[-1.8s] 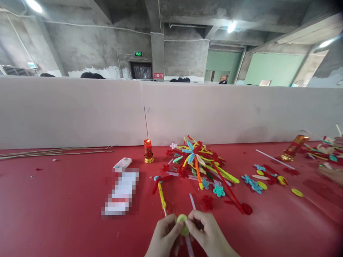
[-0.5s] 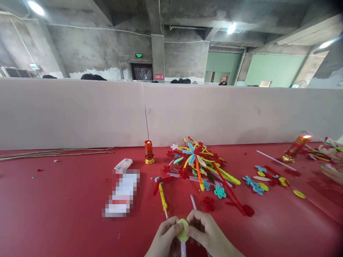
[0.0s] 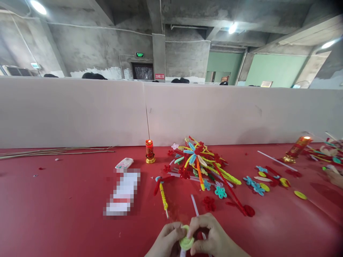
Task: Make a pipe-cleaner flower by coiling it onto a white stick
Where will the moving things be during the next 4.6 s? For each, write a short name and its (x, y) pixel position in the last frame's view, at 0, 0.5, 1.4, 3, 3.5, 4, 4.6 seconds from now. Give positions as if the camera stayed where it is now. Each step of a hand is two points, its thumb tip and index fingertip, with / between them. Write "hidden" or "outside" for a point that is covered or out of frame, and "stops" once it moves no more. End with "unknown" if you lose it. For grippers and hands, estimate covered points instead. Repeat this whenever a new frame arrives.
yellow pipe-cleaner coil on white stick: (186, 239) (186, 239) (187, 237) hidden hidden (189, 230) (189, 233)
short red pipe cleaner: hidden hidden hidden hidden hidden (210, 201) (183, 227)
right hand: (188, 254)/(187, 241) (188, 250)/(191, 245) (187, 243)/(194, 223) (285, 178)/(282, 176) (257, 169)/(261, 166) (210, 192)/(206, 192) (194, 230)/(189, 230)

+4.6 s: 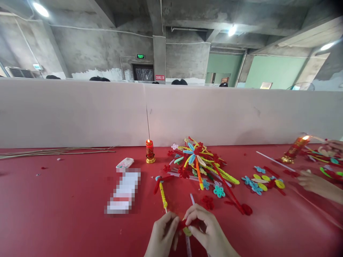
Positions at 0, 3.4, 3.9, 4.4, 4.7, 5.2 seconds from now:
yellow pipe-cleaner coil on white stick: (188, 232) (188, 232) (188, 228) (190, 224) (190, 224) (188, 229)
short red pipe cleaner: (182, 224) (179, 228) (177, 228) (181, 223) (181, 222) (173, 216)
right hand: (193, 227)/(188, 227) (199, 209)/(193, 211) (192, 226)/(185, 223) (189, 233)/(186, 228) (190, 230)/(188, 228) (189, 239)/(187, 228)

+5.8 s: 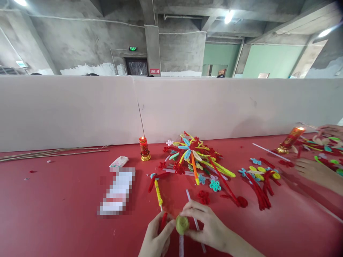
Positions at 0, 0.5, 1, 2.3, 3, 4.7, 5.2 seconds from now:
yellow pipe-cleaner coil on white stick: (182, 226) (177, 220) (179, 226) (185, 225) hidden (183, 219) (183, 219)
short red pipe cleaner: (163, 223) (162, 224) (165, 228) (174, 235) (191, 189) hidden (156, 208)
translucent white glue stick: (196, 221) (196, 221) (196, 221) (196, 221) (196, 221) hidden (162, 160)
left hand: (175, 217)/(172, 223) (177, 218)/(169, 228) (178, 224)/(168, 235) (177, 226)/(178, 224) unknown
right hand: (184, 233)/(178, 219) (182, 226)/(187, 227) (182, 220)/(193, 232) (180, 240)/(179, 235) (199, 191)/(196, 190) unknown

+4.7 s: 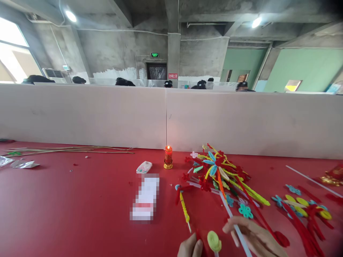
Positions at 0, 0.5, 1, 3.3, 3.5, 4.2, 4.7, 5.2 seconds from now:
translucent white glue stick: hidden (197, 176) (182, 156) (179, 153) (178, 153) (179, 153) (179, 153) (191, 153)

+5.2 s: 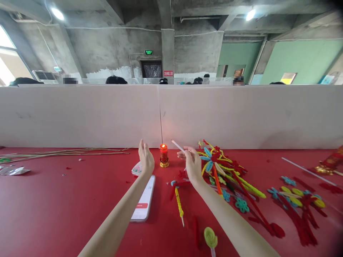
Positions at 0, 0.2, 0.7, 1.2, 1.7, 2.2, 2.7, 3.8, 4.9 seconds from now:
yellow pipe-cleaner coil on white stick: (211, 238) (211, 238) (223, 245) stops
translucent white glue stick: (182, 150) (199, 155) (245, 209) (244, 222) (240, 225) (236, 227) (238, 228) (241, 236) (241, 240)
left hand: (151, 143)/(147, 137) (163, 166)/(163, 154) outside/(221, 243) outside/(226, 249) outside/(231, 253) stops
right hand: (187, 150)/(183, 148) (204, 158)/(198, 152) (242, 208)/(238, 212) (238, 220)/(235, 226) (235, 224)/(232, 228) (231, 226)/(230, 232) (229, 227)/(234, 236) (237, 236)/(233, 241) (234, 236)/(236, 245)

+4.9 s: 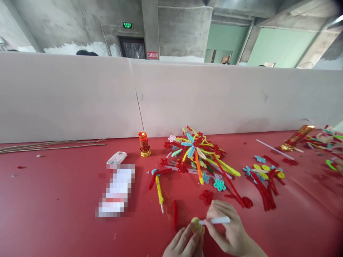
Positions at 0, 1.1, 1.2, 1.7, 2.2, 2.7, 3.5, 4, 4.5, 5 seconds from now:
translucent white glue stick: (214, 221) (219, 218) (217, 214) (217, 214) (219, 213) (223, 217) (224, 222) (221, 218) (214, 203) (218, 207)
right hand: (208, 219)/(209, 227) (205, 208)/(218, 224) (205, 208)/(219, 222) (207, 214)/(215, 220) (215, 215)/(217, 218) (220, 222)/(225, 228) (217, 213)/(228, 238) (218, 213)/(228, 231) (213, 203)/(213, 204) (208, 204)/(223, 211)

